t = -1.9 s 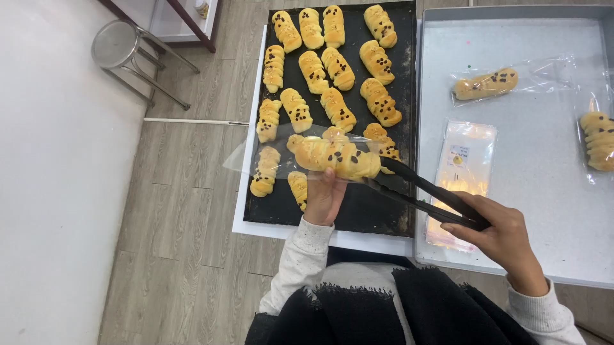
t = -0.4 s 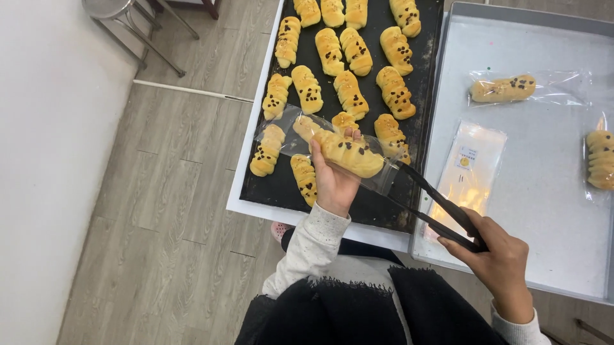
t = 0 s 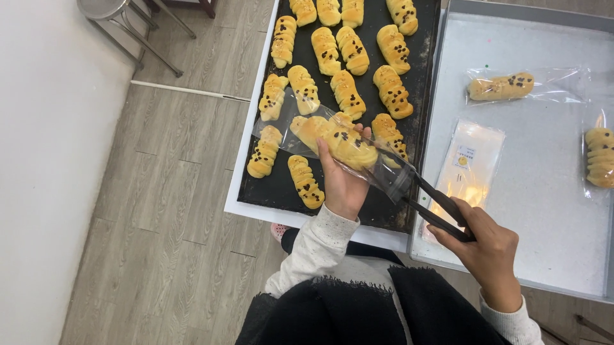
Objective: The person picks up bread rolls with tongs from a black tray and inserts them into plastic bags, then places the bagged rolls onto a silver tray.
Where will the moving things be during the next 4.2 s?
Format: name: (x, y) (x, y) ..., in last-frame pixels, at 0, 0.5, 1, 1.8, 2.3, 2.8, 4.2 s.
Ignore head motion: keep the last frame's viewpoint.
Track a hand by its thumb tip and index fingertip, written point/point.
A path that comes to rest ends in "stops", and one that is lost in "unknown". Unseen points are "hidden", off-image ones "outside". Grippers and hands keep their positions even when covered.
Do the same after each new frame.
black tongs: (427, 199) (420, 191) (429, 203) (515, 164) (611, 193) outside (576, 193)
bread roll in clear bag: (338, 143) (332, 132) (307, 130) (371, 152) (386, 153) (426, 224) (528, 224)
left hand: (317, 139)/(353, 125) (334, 137)/(349, 119) (286, 118)/(309, 107) (349, 136)/(382, 132) (332, 141)/(368, 127) (390, 212)/(409, 202) (427, 226)/(426, 236)
right hand: (432, 226)/(453, 202) (430, 224)/(452, 197) (437, 238)/(455, 205) (508, 238)/(448, 165) (605, 278)/(511, 181) outside/(587, 178) (562, 223)/(568, 222)

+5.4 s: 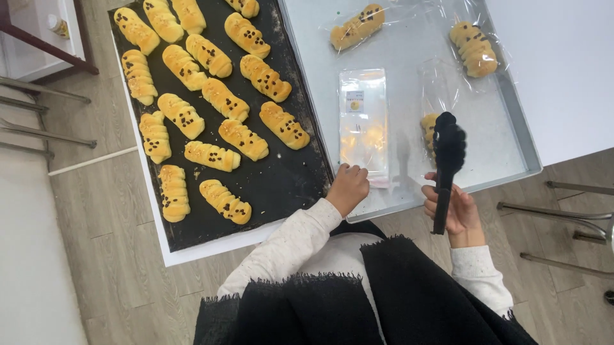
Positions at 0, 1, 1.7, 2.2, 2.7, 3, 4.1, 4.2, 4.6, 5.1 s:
black tongs: (445, 171) (442, 232) (437, 231) (452, 203) (472, 202) (475, 206) (441, 205) (440, 203) (440, 189) (411, 188)
clear plastic bag: (364, 127) (364, 127) (362, 139) (360, 132) (370, 90) (376, 65) (370, 133) (372, 127) (371, 124) (310, 107)
left hand: (360, 180)/(359, 185) (370, 196)/(364, 193) (356, 204)/(357, 205) (360, 194)/(371, 186) unknown
right hand: (464, 196)/(426, 175) (443, 230)/(414, 224) (440, 228)/(412, 223) (458, 205)/(426, 199) (476, 204)/(442, 199) (478, 208)/(446, 200) (465, 225)/(401, 195) (465, 221)/(406, 193) (468, 204)/(408, 186) (428, 202)/(382, 191)

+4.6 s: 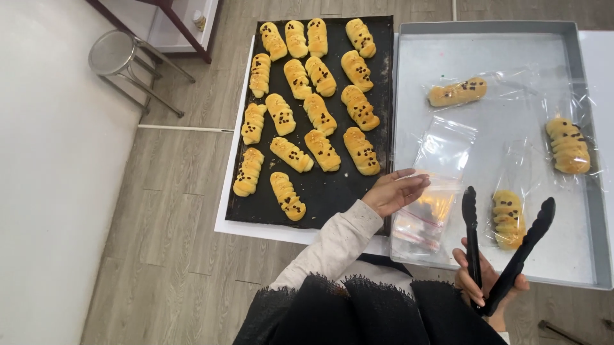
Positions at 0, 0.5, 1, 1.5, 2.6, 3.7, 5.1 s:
black tongs: (497, 254) (469, 240) (342, 205) (302, 187) (295, 208) (289, 190) (271, 196)
clear plastic bag: (436, 177) (385, 139) (257, 120) (257, 128) (282, 159) (276, 172) (265, 172)
left hand: (418, 180)/(412, 171) (370, 160)/(374, 125) (239, 128)/(234, 100) (242, 146)/(241, 117) (255, 166)/(283, 124) (278, 196)/(276, 158) (248, 171)/(267, 147)
right hand: (524, 279)/(463, 240) (484, 258)/(438, 234) (339, 235)/(345, 219) (308, 211)/(323, 195) (299, 227)/(285, 220) (285, 217)/(296, 203) (260, 222)/(291, 187)

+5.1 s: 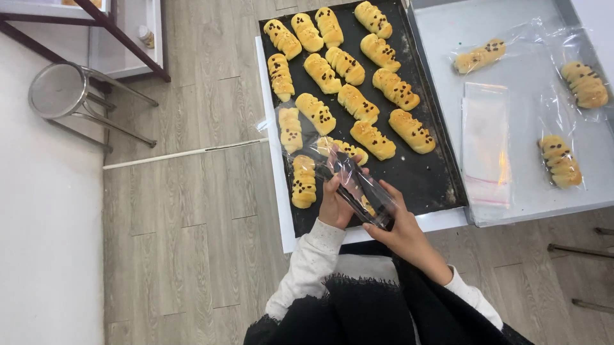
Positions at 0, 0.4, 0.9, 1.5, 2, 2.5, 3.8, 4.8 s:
black tongs: (363, 195) (384, 227) (387, 223) (382, 219) (377, 209) (420, 215) (395, 193) (397, 189)
chocolate chip bread roll: (361, 199) (361, 199) (361, 199) (361, 199) (360, 192) (391, 197) (367, 176) (368, 173)
clear plastic bag: (336, 172) (275, 157) (265, 156) (261, 156) (261, 160) (281, 159) (336, 159) (335, 156)
left hand: (334, 174)/(335, 145) (287, 163)/(284, 141) (258, 160)/(267, 145) (257, 160)/(264, 146) (257, 163)/(264, 149) (274, 157)/(281, 145) (329, 152)/(338, 134) (330, 149)/(333, 135)
right hand: (361, 224)/(379, 179) (405, 262)/(413, 235) (389, 250)/(415, 228) (385, 239)/(406, 219) (379, 230)/(397, 212) (436, 244)/(436, 213) (401, 221)/(418, 192) (405, 213)/(427, 185)

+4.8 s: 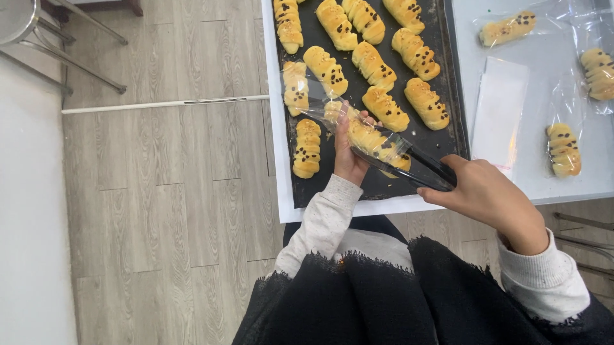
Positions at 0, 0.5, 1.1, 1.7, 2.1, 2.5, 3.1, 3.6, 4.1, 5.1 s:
black tongs: (413, 167) (423, 170) (402, 177) (414, 179) (403, 167) (413, 169) (545, 199) outside outside outside
chocolate chip bread roll: (378, 147) (372, 142) (339, 124) (338, 118) (337, 93) (346, 90) (441, 105) (494, 106) (511, 115) (560, 171)
clear plastic bag: (345, 125) (344, 120) (301, 113) (308, 101) (350, 106) (363, 107) (444, 118) (486, 110) (534, 84) (571, 154)
left hand: (343, 116)/(344, 100) (338, 112)/(340, 104) (299, 108)/(310, 97) (305, 107)/(320, 86) (350, 114)/(368, 87) (372, 115)/(382, 97) (481, 127)/(471, 102) (488, 129)/(496, 85) (426, 108)/(479, 120) (498, 198)/(499, 185)
right hand: (421, 193)/(444, 166) (427, 197)/(449, 176) (412, 206)/(419, 195) (420, 217)/(437, 184) (413, 205)/(430, 176) (414, 203)/(431, 177) (568, 222)/(504, 185) outside/(601, 139) outside outside/(610, 105)

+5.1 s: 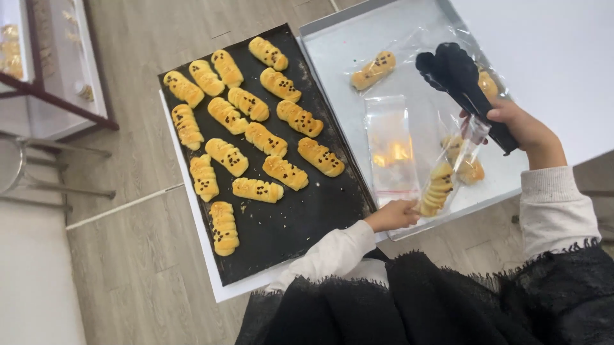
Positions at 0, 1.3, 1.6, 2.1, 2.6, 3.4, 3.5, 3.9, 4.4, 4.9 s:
black tongs: (470, 96) (467, 184) (460, 180) (461, 124) (503, 151) (454, 222) (442, 222) (407, 200) (347, 204) (311, 213)
chocolate chip bread roll: (437, 189) (427, 168) stops
clear plastic bag: (449, 168) (424, 147) stops
clear plastic bag: (391, 151) (391, 151) (388, 152) (388, 160) (384, 169) (319, 144) (317, 144) (294, 151) (251, 159) (252, 188)
left hand: (418, 219)/(421, 204) (393, 174)/(396, 176) (402, 183)/(399, 181) (351, 146)/(367, 162) (379, 170)/(379, 139) (335, 146)/(327, 123) (345, 153)/(328, 124) (323, 154)/(308, 127) (266, 166)/(266, 157) (272, 215)/(269, 181)
right hand: (485, 113)/(461, 117) (470, 207)/(450, 197) (455, 200)/(435, 190) (461, 173)/(426, 145) (501, 219)/(448, 162) (448, 255)/(456, 228) (440, 255)/(447, 229) (413, 226)/(421, 207) (359, 223)/(354, 231) (323, 232)/(312, 225)

